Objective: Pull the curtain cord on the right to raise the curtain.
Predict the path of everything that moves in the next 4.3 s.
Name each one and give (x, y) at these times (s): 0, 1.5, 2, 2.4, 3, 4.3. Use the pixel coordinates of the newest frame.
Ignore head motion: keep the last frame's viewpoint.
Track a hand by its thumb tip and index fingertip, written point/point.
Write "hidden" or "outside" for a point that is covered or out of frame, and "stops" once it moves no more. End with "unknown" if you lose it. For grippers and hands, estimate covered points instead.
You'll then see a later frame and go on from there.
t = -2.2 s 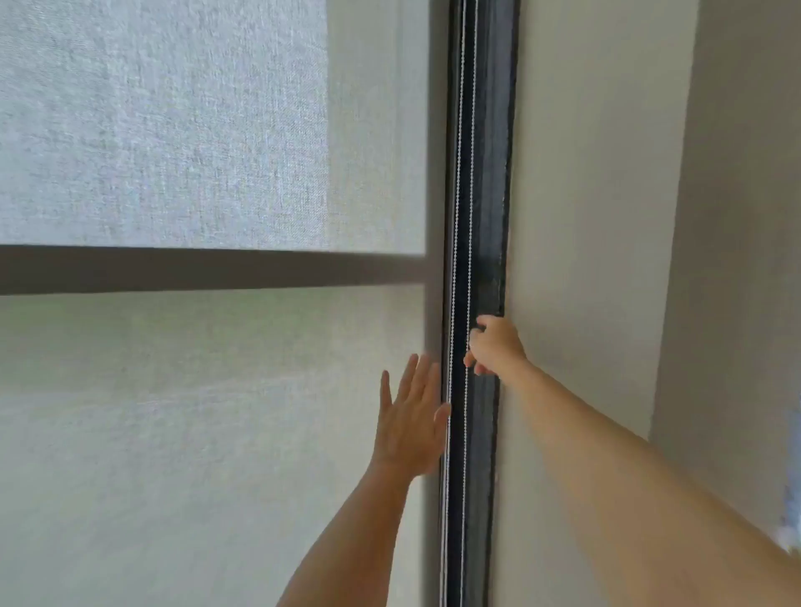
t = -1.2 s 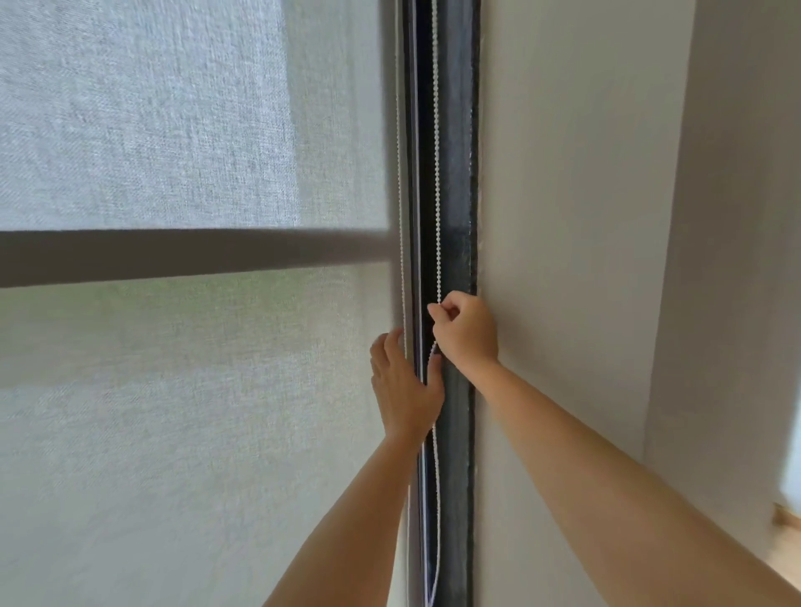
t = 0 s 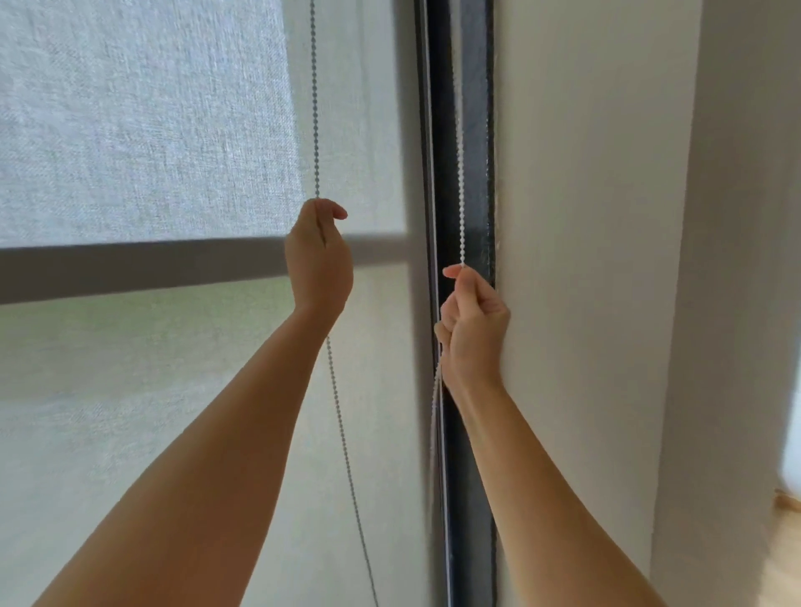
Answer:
white beaded cord loop: (458, 300) (492, 343) (442, 351) (449, 351) (444, 347) (456, 335)
grey roller blind: (206, 288) (221, 339) (220, 337) (233, 338) (208, 333) (219, 312)
left hand: (317, 212)/(344, 217) (451, 512)/(465, 490) (436, 203)/(458, 201) (445, 401)/(468, 404) (437, 569)/(466, 588) (452, 338)/(476, 349)
right hand: (456, 278)/(436, 280) (494, 360)/(476, 381) (457, 578)/(441, 606) (482, 505)/(445, 483) (451, 110)/(439, 116) (463, 472)/(444, 481)

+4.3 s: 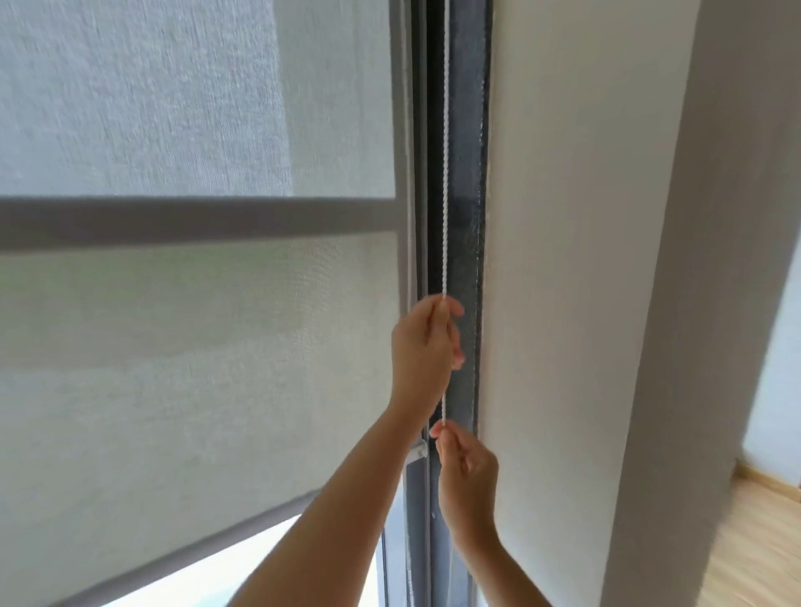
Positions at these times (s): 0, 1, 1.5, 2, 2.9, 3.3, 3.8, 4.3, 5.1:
white beaded cord loop: (444, 300) (442, 286) (419, 271) (382, 244) (444, 286) (446, 290) (435, 291) (413, 292) hidden
grey roller blind: (206, 269) (168, 198) (137, 144) (68, 96) (94, 72) (88, 55) (85, 49) hidden hidden
left hand: (440, 302)/(463, 312) (450, 506)/(463, 488) (417, 232)/(434, 233) (375, 257)/(404, 258) (426, 428)/(451, 441) (430, 453)/(449, 474) (431, 453)/(451, 470) (418, 427)/(443, 441) (88, 426)/(86, 394)
right hand: (446, 431)/(428, 438) (455, 199)/(434, 207) (420, 370)/(404, 386) (429, 199)/(403, 189) (436, 314)/(419, 319) (439, 347)/(421, 355) (431, 347)/(414, 354) (416, 335)/(398, 341) (194, 324)/(181, 286)

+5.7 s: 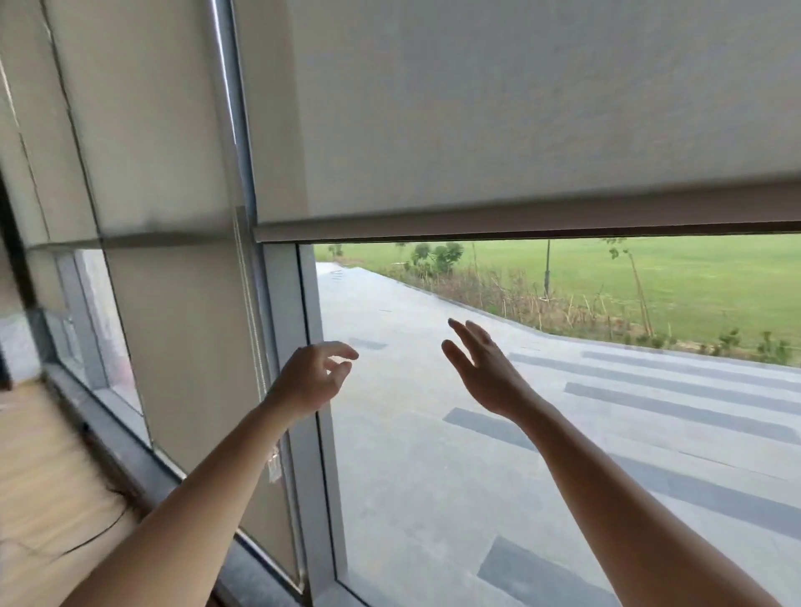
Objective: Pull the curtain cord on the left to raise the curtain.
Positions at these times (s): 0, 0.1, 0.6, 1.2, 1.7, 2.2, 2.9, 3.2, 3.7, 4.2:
white beaded cord loop: (254, 332) (254, 332) (254, 332) (254, 332) (251, 285) (222, 291) (226, 297) (252, 299) (241, 303) (238, 307)
grey roller blind: (175, 263) (175, 263) (175, 263) (175, 263) (175, 263) (175, 263) (124, 271) (131, 270) (159, 277) (152, 280)
left hand: (347, 364)/(359, 358) (306, 356)/(316, 351) (241, 331)/(249, 329) (248, 285)/(249, 281) (240, 278)/(238, 286) (202, 292)/(203, 299) (194, 310)/(194, 316) (198, 353)/(201, 358) (205, 419)/(209, 421) (231, 358)/(238, 362)
right hand: (444, 344)/(448, 321) (395, 344)/(402, 324) (286, 306)/(293, 296) (265, 284)/(269, 276) (260, 274)/(266, 274) (224, 230)/(220, 239) (190, 222)/(185, 225) (188, 247)/(198, 225) (183, 241)/(181, 242) (203, 312)/(192, 312)

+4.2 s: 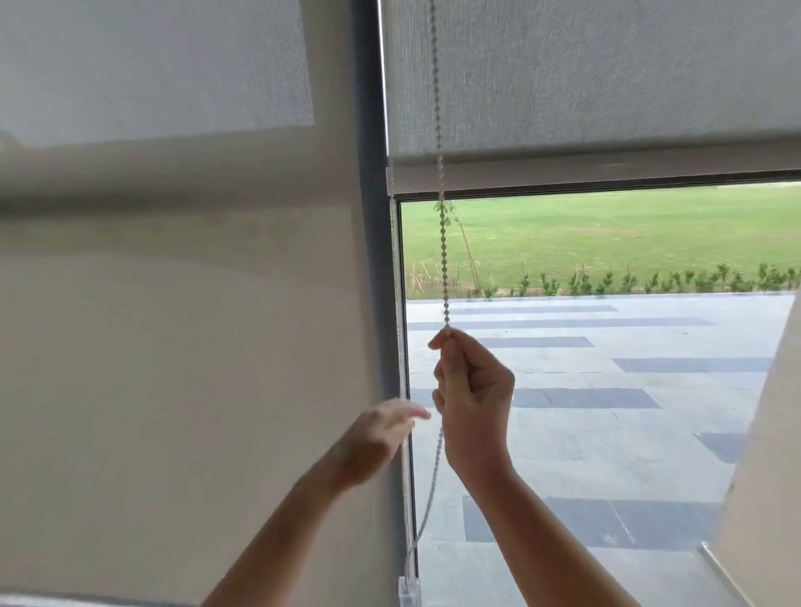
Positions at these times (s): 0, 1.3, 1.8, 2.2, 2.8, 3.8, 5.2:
white beaded cord loop: (447, 319) (439, 288) (419, 298) (407, 291) (429, 284) (408, 291) (445, 300)
grey roller blind: (188, 294) (151, 235) (174, 216) (152, 178) (150, 166) (130, 79) (116, 55)
left hand: (408, 419)/(434, 421) (447, 485)/(463, 502) (408, 187)/(436, 193) (404, 342)/(420, 361) (413, 386)/(433, 386) (399, 332)/(420, 349) (444, 373)/(468, 394)
right hand: (448, 343)/(427, 350) (441, 203)/(427, 211) (423, 416)/(410, 434) (400, 350)/(386, 351) (436, 171)/(423, 175) (438, 359)/(416, 345) (431, 182)/(414, 185)

